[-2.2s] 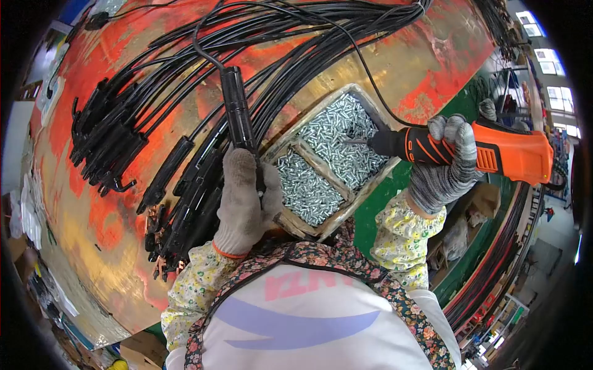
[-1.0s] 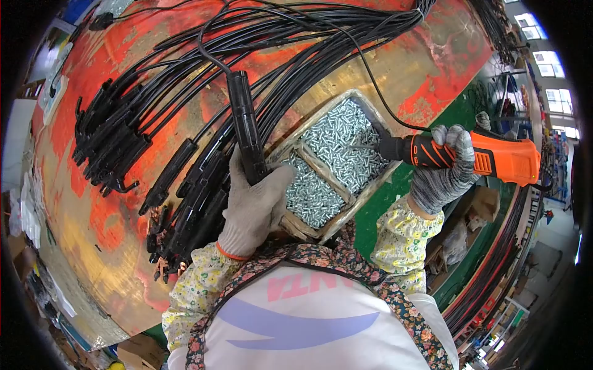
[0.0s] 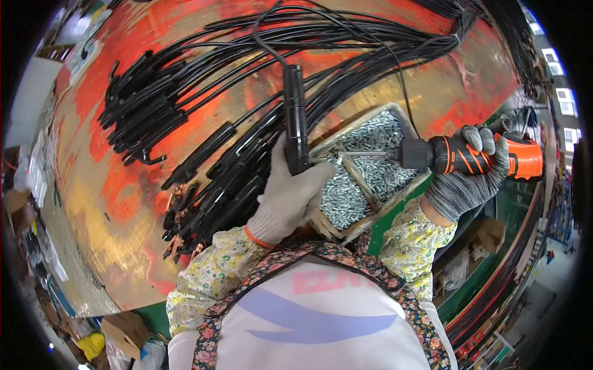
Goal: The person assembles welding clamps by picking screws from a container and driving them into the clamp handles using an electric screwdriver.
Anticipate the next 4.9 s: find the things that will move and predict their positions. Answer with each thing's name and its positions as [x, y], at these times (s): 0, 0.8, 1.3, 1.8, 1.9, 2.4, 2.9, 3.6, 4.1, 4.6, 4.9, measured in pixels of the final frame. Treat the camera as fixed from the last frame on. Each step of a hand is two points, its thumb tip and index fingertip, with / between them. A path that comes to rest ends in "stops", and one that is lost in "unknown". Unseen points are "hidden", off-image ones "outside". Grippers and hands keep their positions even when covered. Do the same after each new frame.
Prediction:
orange electric screwdriver: [474, 155] [450, 154] [442, 164] [428, 145] [429, 146] [508, 175] [378, 123] [393, 135] stops
black welding clamp with cable: [296, 125] [293, 124] [296, 125] [297, 125] [297, 126] [127, 128] [109, 110] [104, 114] hidden hidden hidden
black welding clamp with cable: [197, 157] [197, 157] [197, 157] [197, 157] [197, 157] [197, 157] [197, 157] [197, 157] [233, 121] [259, 112] [254, 103]
small black plastic jaw cover: hidden hidden hidden hidden hidden hidden hidden hidden [137, 206] [193, 118] [189, 116]
left hand: [332, 172]/[298, 149] [331, 171]/[300, 150] [327, 171]/[296, 147] [325, 168]/[301, 147] [325, 169]/[302, 148] [166, 169]/[157, 141] [103, 121]/[103, 92] [151, 218]/[153, 221] [148, 216]/[143, 193] [202, 132]/[195, 98] [201, 126]/[191, 89]
right hand: [505, 150]/[502, 131] [475, 146]/[481, 108] [450, 160]/[464, 103] [420, 131]/[432, 82] [415, 126]/[423, 87] [528, 188]/[506, 158] [391, 145]/[377, 120] [309, 162]/[281, 147] [238, 64]/[225, 45] [247, 25]/[247, 29] [225, 22]/[225, 27]

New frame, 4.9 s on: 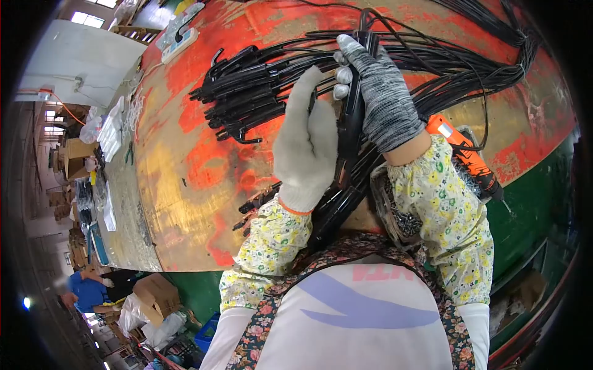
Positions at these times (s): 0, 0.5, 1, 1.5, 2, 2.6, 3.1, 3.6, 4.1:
orange electric screwdriver: [464, 154] [464, 154] [459, 148] [555, 178] [512, 216] [501, 216] [509, 206] [484, 173] [498, 194]
black welding clamp with cable: [353, 106] [367, 88] [376, 130] [385, 134] [387, 135] [387, 136] [388, 133] [387, 140] [389, 140]
small black plastic jaw cover: [313, 100] [354, 108] hidden hidden hidden hidden hidden hidden hidden
left hand: [322, 109]/[316, 81] [373, 121]/[360, 79] [400, 157]/[397, 148] [409, 165]/[403, 150] [409, 170]/[394, 152] [409, 170]/[391, 151] [404, 157]/[396, 158] [352, 137]/[391, 170] [363, 137]/[391, 176]
right hand: [344, 36]/[343, 40] [367, 23]/[373, 23] [470, 175]/[490, 165] [538, 176]/[540, 148] [515, 218]/[530, 175] [499, 208]/[517, 180] [521, 198]/[530, 175] [505, 157]/[499, 147] [511, 188]/[526, 150]

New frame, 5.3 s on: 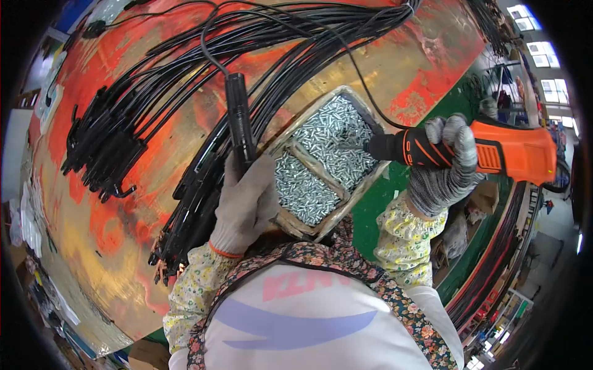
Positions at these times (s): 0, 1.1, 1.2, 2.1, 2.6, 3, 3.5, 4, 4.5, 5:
orange electric screwdriver: [465, 150] [472, 157] [470, 146] [406, 139] [372, 152] [368, 139] [429, 105] [339, 104] [351, 116] [351, 116]
black welding clamp with cable: [241, 129] [243, 131] [242, 133] [242, 131] [246, 132] [245, 133] [101, 186] [96, 184] [96, 184] hidden
black welding clamp with cable: hidden hidden hidden [206, 156] [206, 156] [206, 156] [206, 156] [206, 156] [206, 156] [204, 194]
left hand: [271, 160]/[259, 154] [281, 172]/[261, 150] [283, 174]/[258, 154] [278, 173]/[256, 154] [272, 175]/[257, 155] [273, 175]/[260, 155] [103, 211]/[91, 190] [128, 238]/[125, 222] [167, 284]/[167, 269] [160, 308]/[144, 290]
right hand: [464, 129]/[484, 101] [489, 147]/[491, 121] [495, 137]/[494, 115] [397, 134]/[420, 58] [275, 162]/[302, 118] [282, 126]/[295, 59] [425, 125]/[422, 87] [362, 131]/[351, 112] [218, 220]/[203, 171] [187, 135]/[173, 149]

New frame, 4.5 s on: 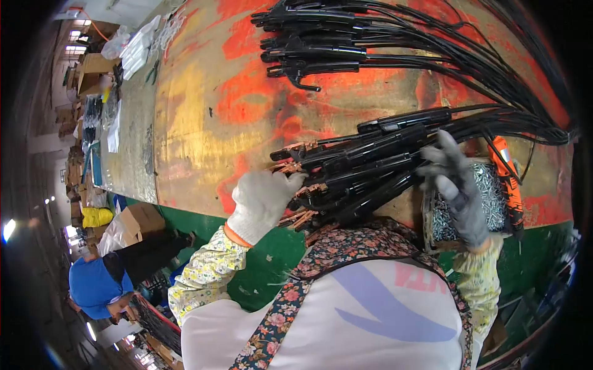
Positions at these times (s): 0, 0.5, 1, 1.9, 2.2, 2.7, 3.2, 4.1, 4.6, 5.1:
orange electric screwdriver: [508, 180] [508, 180] [508, 180] [508, 180] [508, 180] [503, 186] [562, 245] [533, 248] [543, 254] [537, 236]
black welding clamp with cable: [403, 121] [376, 147] [408, 117] [450, 95] [433, 96] [440, 131] [444, 136] [440, 129] [443, 129] [445, 136]
small black plastic jaw cover: hidden [286, 191] [407, 85] hidden hidden hidden hidden hidden hidden hidden
left hand: [281, 188]/[293, 176] [299, 206]/[303, 177] [413, 107]/[413, 68] [452, 130]/[464, 87] [476, 151]/[475, 132] [468, 183]/[466, 174] [470, 185]/[467, 172] [468, 176]/[447, 146] [471, 166]/[444, 140] [450, 133]/[450, 140]
right hand: [440, 180]/[441, 137] [443, 102]/[418, 98] [460, 48]/[452, 48] [508, 52]/[507, 48] [510, 136]/[545, 115] [503, 205]/[521, 187] unknown

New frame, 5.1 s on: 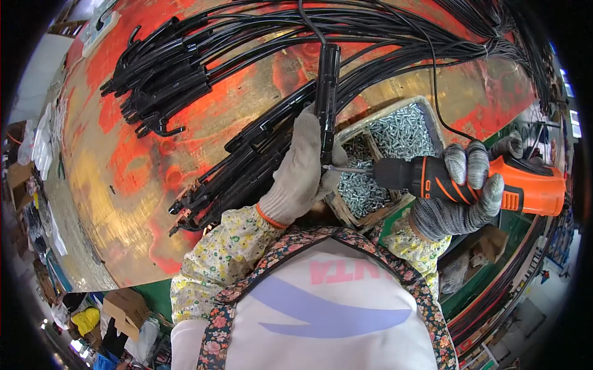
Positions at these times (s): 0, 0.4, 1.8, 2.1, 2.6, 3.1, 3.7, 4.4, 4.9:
orange electric screwdriver: [473, 182] [464, 200] [492, 174] [498, 176] [504, 166] [477, 144] [469, 144] [468, 135] [483, 173]
left hand: [307, 116]/[322, 116] [312, 114]/[321, 116] [368, 160]/[348, 134] [365, 162]/[345, 138] [371, 168]/[339, 137] [363, 167]/[337, 131] [361, 169]/[321, 130] [363, 169]/[338, 134] [362, 164]/[331, 134]
right hand: [502, 192]/[511, 143] [465, 198]/[494, 141] [490, 155]/[507, 139] [500, 162]/[515, 143] [527, 164]/[529, 137] [503, 139]/[497, 116] [495, 137]/[495, 100] [493, 125]/[484, 108] [499, 171]/[506, 130]

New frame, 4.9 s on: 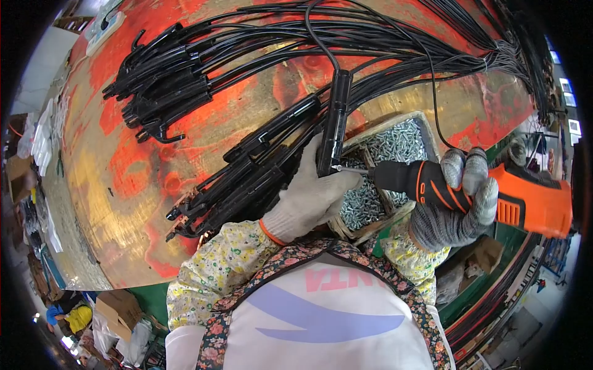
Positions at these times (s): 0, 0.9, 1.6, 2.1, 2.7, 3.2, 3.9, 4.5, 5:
orange electric screwdriver: [474, 192] [467, 181] [402, 128] [400, 138] [414, 146] [414, 146] [414, 146] [414, 146] [406, 141]
black welding clamp with cable: [335, 126] [339, 126] [139, 101] [150, 96] hidden hidden hidden hidden hidden
black welding clamp with cable: [272, 129] [272, 129] [272, 129] [272, 129] [266, 121] [276, 123] [299, 101] [293, 85] [316, 125]
small black plastic jaw cover: hidden hidden hidden hidden [144, 224] [219, 160] [248, 112] hidden hidden
left hand: [357, 180]/[328, 148] [358, 180]/[332, 151] [121, 123]/[118, 100] [188, 218]/[186, 210] [152, 234]/[148, 210] [222, 167]/[210, 125] [251, 121]/[245, 69] [334, 156]/[300, 108] [346, 171]/[344, 157]
right hand: [490, 191]/[499, 151] [448, 187]/[466, 131] [405, 153]/[395, 127] [391, 175]/[399, 141] [278, 102]/[252, 97] [273, 37]/[269, 31] [301, 16]/[293, 11] [320, 54]/[351, 9] [414, 158]/[425, 133]

